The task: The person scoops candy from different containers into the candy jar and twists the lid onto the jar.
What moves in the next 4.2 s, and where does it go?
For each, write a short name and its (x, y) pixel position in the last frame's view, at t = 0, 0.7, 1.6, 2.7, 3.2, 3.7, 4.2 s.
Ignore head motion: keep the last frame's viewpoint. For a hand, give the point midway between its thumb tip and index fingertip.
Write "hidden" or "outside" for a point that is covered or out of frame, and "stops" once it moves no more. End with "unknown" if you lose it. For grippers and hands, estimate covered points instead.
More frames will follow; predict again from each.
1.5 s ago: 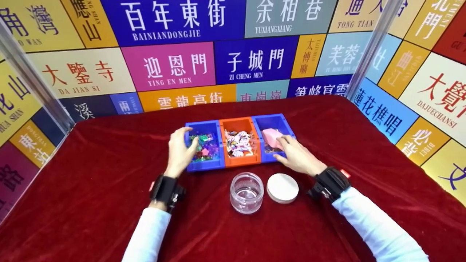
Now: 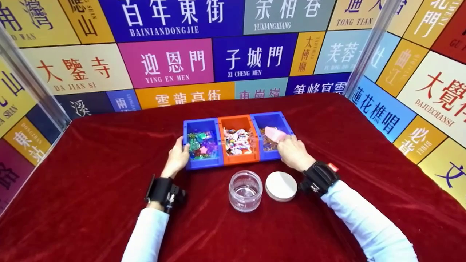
left hand: (191, 137) (191, 137) (191, 138) (191, 137) (191, 137) (190, 136) (204, 131)
right hand: (288, 146) (289, 134) (291, 135) (281, 141) (276, 140) (281, 139) (289, 137)

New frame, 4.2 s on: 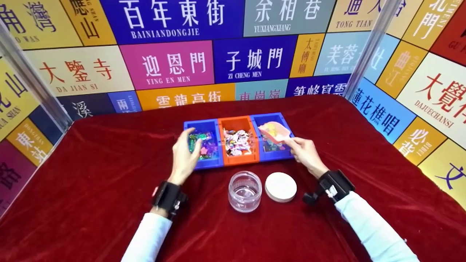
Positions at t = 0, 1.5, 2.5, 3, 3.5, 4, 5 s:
pink plastic scoop: (277, 134) (267, 166) (267, 166) (265, 158) (251, 143) (245, 142) (238, 142)
left hand: (204, 132) (249, 182) (249, 182) (240, 167) (197, 137) (189, 142) (190, 141)
right hand: (288, 138) (285, 163) (283, 163) (282, 156) (264, 140) (255, 138) (246, 144)

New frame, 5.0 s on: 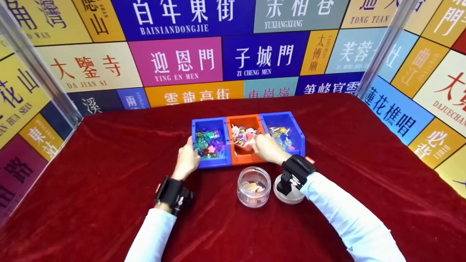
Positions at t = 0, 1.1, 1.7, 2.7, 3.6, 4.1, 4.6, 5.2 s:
pink plastic scoop: (247, 141) (250, 136) (260, 132) (272, 150) (277, 174) (278, 172) stops
left hand: (198, 140) (198, 140) (201, 137) (241, 151) (257, 179) stops
right hand: (254, 143) (261, 140) (273, 137) (290, 152) (297, 170) stops

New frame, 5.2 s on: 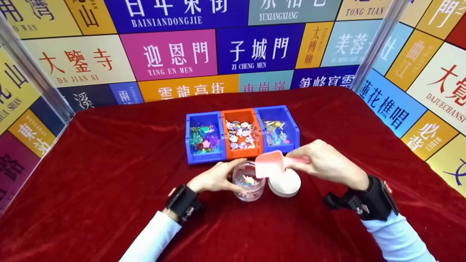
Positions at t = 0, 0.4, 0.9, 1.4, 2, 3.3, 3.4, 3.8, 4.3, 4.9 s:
pink plastic scoop: (273, 164) (271, 157) (243, 134) (213, 134) hidden (206, 140) (206, 139) (206, 138) (209, 132) (213, 126)
left hand: (251, 173) (242, 161) (206, 131) (193, 134) stops
right hand: (289, 163) (289, 155) (258, 131) (224, 130) (208, 137) (217, 136) (218, 135) (221, 136) (227, 132) (231, 127)

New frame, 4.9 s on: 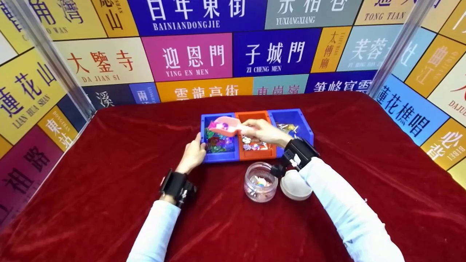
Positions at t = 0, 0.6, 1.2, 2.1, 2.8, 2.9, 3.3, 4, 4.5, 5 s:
pink plastic scoop: (227, 127) (231, 125) (255, 134) (282, 164) (283, 168) (284, 168) (283, 168) (285, 166) (286, 165) (278, 148)
left hand: (207, 134) (206, 131) (224, 130) (258, 164) (263, 174) (264, 175) (264, 176) (263, 176) (261, 174) (231, 136)
right hand: (245, 129) (249, 127) (275, 134) (304, 162) (305, 165) (304, 165) (303, 165) (302, 164) (305, 164) (297, 147)

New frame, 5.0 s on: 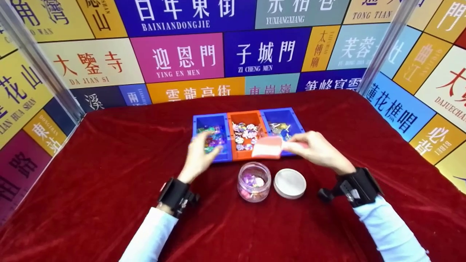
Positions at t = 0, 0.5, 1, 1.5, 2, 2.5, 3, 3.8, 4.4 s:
pink plastic scoop: (270, 147) (256, 136) (248, 135) (251, 138) (254, 141) (253, 141) (248, 138) (247, 133) (248, 132)
left hand: (223, 137) (201, 134) stops
right hand: (289, 146) (269, 132) (258, 131) (262, 132) (266, 132) (265, 130) (261, 134) stops

